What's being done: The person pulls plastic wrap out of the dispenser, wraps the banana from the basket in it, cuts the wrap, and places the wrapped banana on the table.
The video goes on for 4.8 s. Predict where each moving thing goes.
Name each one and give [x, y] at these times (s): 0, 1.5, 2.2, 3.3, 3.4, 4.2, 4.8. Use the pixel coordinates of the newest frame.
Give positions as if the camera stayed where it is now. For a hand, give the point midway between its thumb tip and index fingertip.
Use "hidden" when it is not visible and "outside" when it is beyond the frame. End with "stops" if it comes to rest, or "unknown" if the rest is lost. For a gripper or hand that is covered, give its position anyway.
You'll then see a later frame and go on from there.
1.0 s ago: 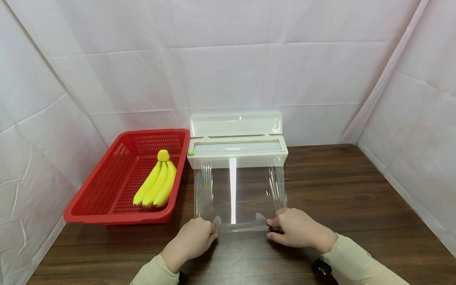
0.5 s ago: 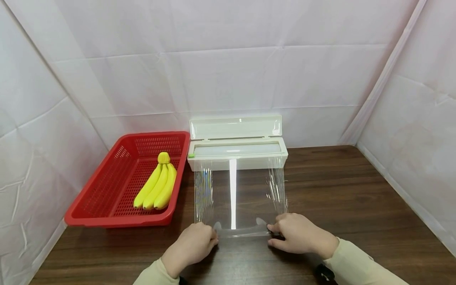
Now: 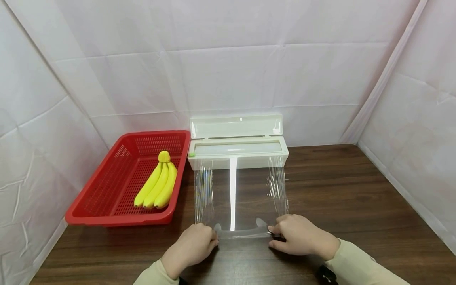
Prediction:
left hand: [220, 241] [214, 238] [213, 239] [210, 244] [210, 245] [211, 245] [214, 241]
right hand: [270, 234] [273, 226] [278, 231] stops

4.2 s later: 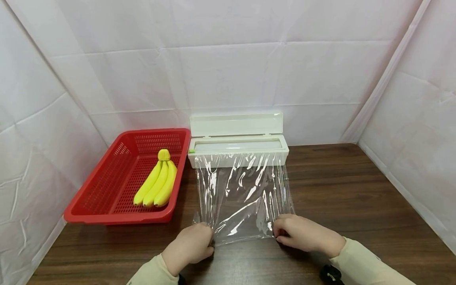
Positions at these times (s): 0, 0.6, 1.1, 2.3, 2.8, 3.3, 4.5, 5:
left hand: [211, 244] [214, 240] [215, 233] [212, 207] [210, 201] [207, 195] [197, 181] [194, 177]

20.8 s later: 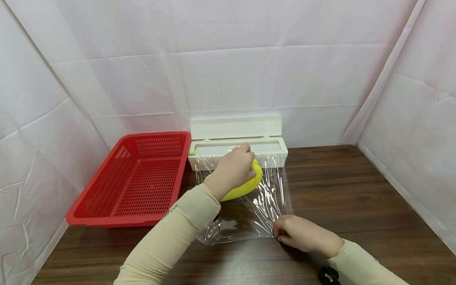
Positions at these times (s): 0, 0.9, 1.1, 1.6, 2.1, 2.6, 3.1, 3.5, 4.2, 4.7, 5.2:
clear plastic wrap sheet: [243, 203] [244, 204] [244, 204] [246, 205] [248, 207] [248, 209] [250, 214] [251, 214] [259, 205] [256, 202] [252, 201]
left hand: [250, 167] [258, 177] [261, 177] [269, 174] [271, 173] [271, 176] [269, 180] [265, 182] [260, 185] [257, 189] [252, 189]

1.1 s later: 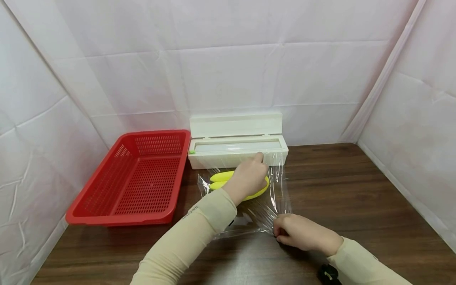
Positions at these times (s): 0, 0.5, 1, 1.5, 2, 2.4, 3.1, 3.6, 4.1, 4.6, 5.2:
clear plastic wrap sheet: [244, 203] [247, 204] [248, 205] [248, 208] [250, 212] [251, 213] [260, 203] [257, 200] [252, 200] [244, 200] hidden
left hand: [261, 176] [269, 173] [272, 171] [271, 174] [269, 178] [266, 180] [260, 183] [257, 187] [253, 188] [246, 190] [238, 193]

